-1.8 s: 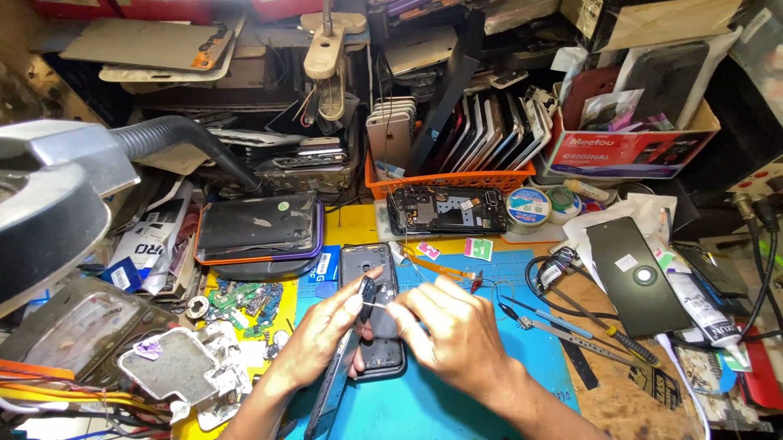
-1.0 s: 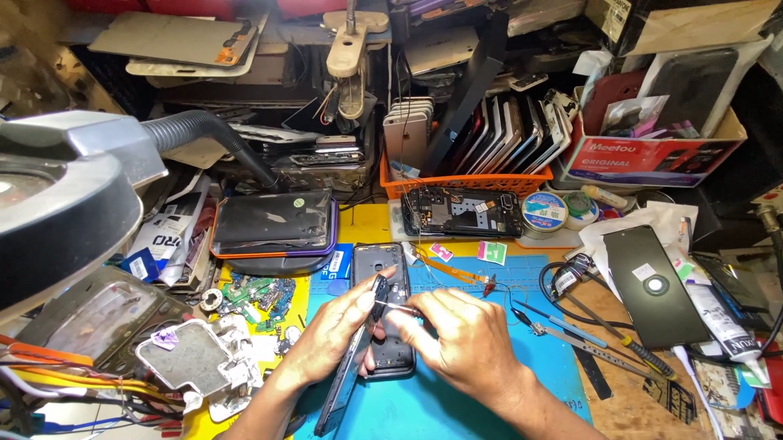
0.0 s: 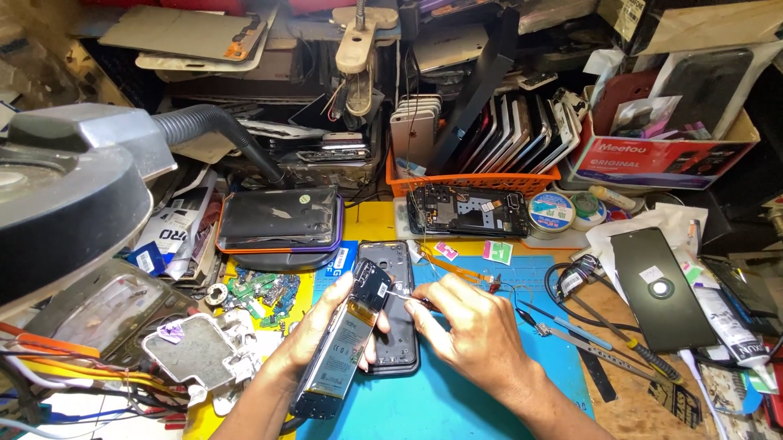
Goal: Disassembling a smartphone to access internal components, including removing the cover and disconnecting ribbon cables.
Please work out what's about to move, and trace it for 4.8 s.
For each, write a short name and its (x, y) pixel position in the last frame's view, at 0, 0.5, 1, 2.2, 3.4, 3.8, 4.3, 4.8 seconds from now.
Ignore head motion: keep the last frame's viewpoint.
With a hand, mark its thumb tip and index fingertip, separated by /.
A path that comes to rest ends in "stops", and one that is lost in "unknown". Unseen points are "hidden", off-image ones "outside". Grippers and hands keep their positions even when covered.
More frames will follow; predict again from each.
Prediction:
small precision screwdriver: (423, 302) (569, 278) hidden hidden (388, 298) (385, 298) (390, 298) (394, 298)
black smartphone with white sticker: (661, 287) (661, 287) (685, 272) (664, 277) (645, 286) stops
left hand: (346, 276)/(390, 304) (350, 277)/(385, 330) (347, 279)/(387, 282) (348, 277)/(383, 276) (353, 281)/(399, 269) (354, 281)/(397, 268) (363, 284)/(393, 264) (367, 288)/(395, 265)
right hand: (411, 305)/(418, 301) (543, 282)/(559, 254) (663, 310)/(683, 274) (621, 306)/(655, 279) (394, 311)/(390, 293) (392, 311)/(387, 294) (392, 309)/(392, 296) (394, 306)/(403, 294)

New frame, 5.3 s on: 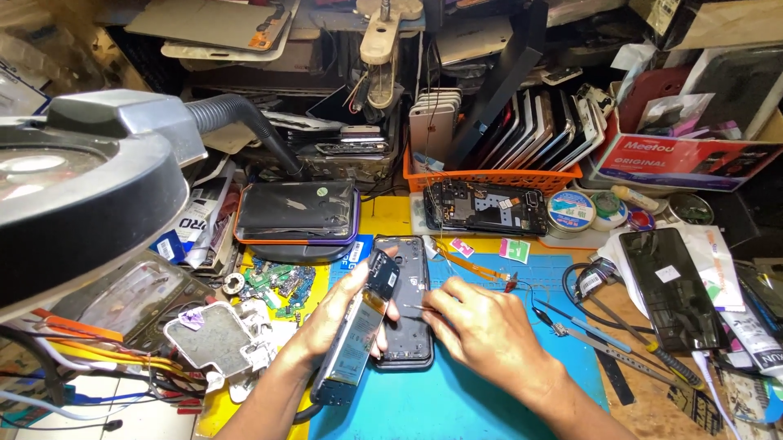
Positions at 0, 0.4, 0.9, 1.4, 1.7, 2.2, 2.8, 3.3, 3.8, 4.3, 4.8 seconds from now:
opened smartphone with exposed battery: (356, 331) (352, 339) (351, 342) (354, 345) (351, 345) (344, 335) (347, 335) (362, 348) (356, 345) stops
small precision screwdriver: (423, 309) (429, 283) (428, 281) (426, 281) (425, 281) (451, 290) (430, 288) (419, 292) (432, 298) (420, 290) (437, 296)
left hand: (362, 266)/(395, 251) (362, 270)/(410, 259) (364, 273)/(415, 264) (368, 275)/(417, 266) (366, 272)/(420, 267) (352, 258)/(411, 254) (354, 262)/(411, 255) (384, 291)/(414, 261) (377, 288)/(409, 261) (381, 285)/(411, 262) (377, 280)/(408, 261)
right hand: (426, 312)/(431, 303) (427, 291)/(429, 278) (430, 289)/(431, 280) (429, 288)/(426, 278) (430, 288)/(428, 280) (443, 293)/(439, 284) (432, 297)/(429, 287) (431, 302)/(430, 299) (427, 300)/(438, 297) (427, 296)/(443, 303) (423, 303)/(438, 290)

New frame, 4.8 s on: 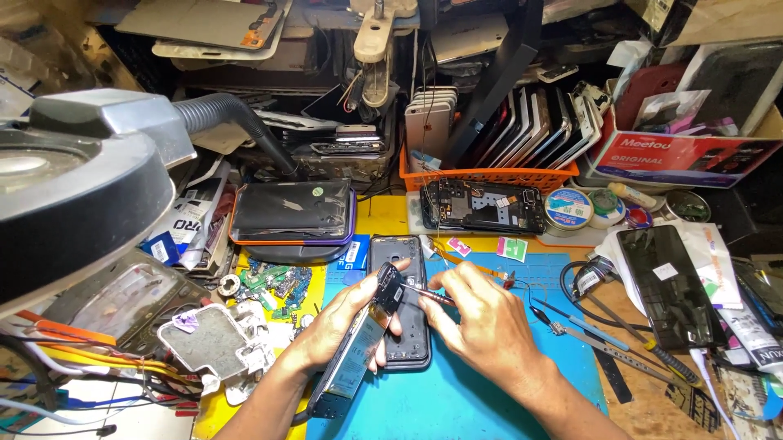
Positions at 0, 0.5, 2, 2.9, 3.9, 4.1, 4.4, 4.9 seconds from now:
opened smartphone with exposed battery: (357, 341) (359, 340) (360, 341) (358, 342) (360, 349) (360, 342) (354, 324) (359, 337)
small precision screwdriver: (434, 296) (422, 291) (418, 287) (441, 292) (422, 310) (428, 313) (415, 322) (430, 307)
left hand: (375, 279)/(405, 261) (376, 279)/(407, 262) (374, 280)/(408, 269) (371, 279)/(410, 274) (381, 284)/(407, 345) (373, 279)/(406, 289) (348, 261)/(388, 249) (362, 273)/(411, 269)
right hand: (421, 302)/(436, 289) (425, 298)/(436, 294) (427, 296)/(433, 295) (425, 299)/(426, 288) (415, 307)/(425, 306) (411, 313)/(426, 307) (414, 323)/(416, 313) (408, 310)/(411, 287)

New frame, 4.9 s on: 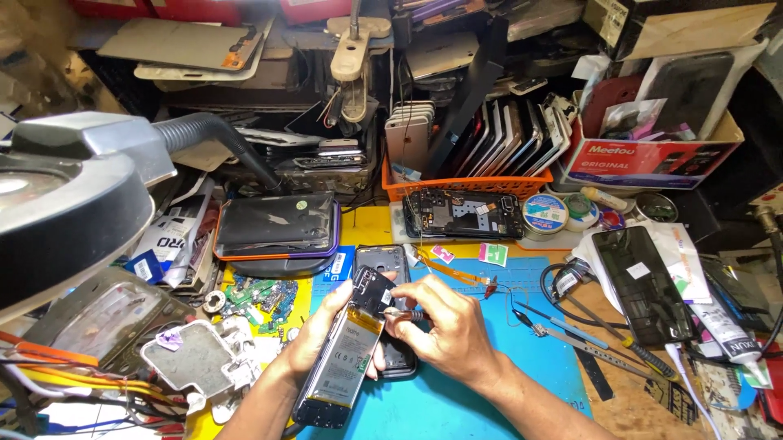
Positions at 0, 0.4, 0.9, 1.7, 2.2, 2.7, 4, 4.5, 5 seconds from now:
opened smartphone with exposed battery: (345, 348) (347, 349) (344, 350) (348, 350) (354, 353) (352, 345) (363, 351) (375, 329) (370, 336)
small precision screwdriver: (414, 315) (419, 313) (407, 300) (413, 329) (402, 343) (412, 326) (410, 337) (442, 269) (401, 310)
left hand: (347, 284)/(396, 279) (351, 286)/(397, 278) (352, 284)/(400, 280) (349, 285)/(395, 339) (359, 289)/(394, 346) (351, 284)/(399, 324) (363, 292)/(396, 265) (349, 272)/(417, 297) (352, 282)/(405, 302)
right hand: (392, 319)/(395, 296) (405, 304)/(400, 302) (403, 304)/(398, 291) (383, 320)/(391, 280) (389, 317)/(390, 287) (387, 314)/(390, 283) (391, 315)/(396, 280) (434, 280)/(428, 265) (404, 320)/(402, 305)

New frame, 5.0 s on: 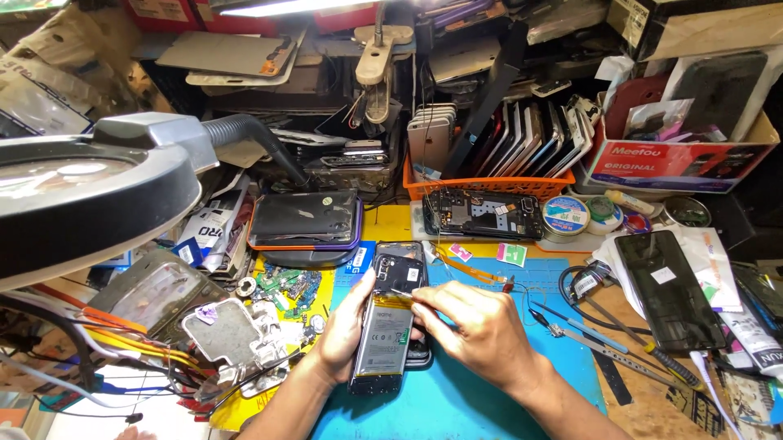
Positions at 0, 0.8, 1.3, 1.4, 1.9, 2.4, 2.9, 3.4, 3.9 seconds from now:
opened smartphone with exposed battery: (385, 325) (380, 343) (377, 345) (377, 342) (377, 341) (376, 340) (379, 341) (380, 338) (383, 335)
small precision screwdriver: (414, 299) (405, 307) (413, 309) (404, 305) (406, 308) (404, 307) (404, 308) (403, 306) (475, 318)
left hand: (370, 273)/(420, 295) (372, 287)/(411, 301) (373, 292)/(407, 297) (371, 286)/(411, 296) (368, 283)/(410, 292) (369, 290)/(406, 293) (373, 294)/(405, 294) (372, 288)/(406, 295) (374, 283)/(380, 276)
right hand: (416, 309)/(415, 294) (408, 310)/(434, 316) (402, 311)/(432, 315) (404, 309)/(428, 310) (413, 310)/(428, 307) (408, 314)/(418, 306) (405, 318)/(427, 314) (406, 314)/(424, 310) (473, 327)/(486, 321)

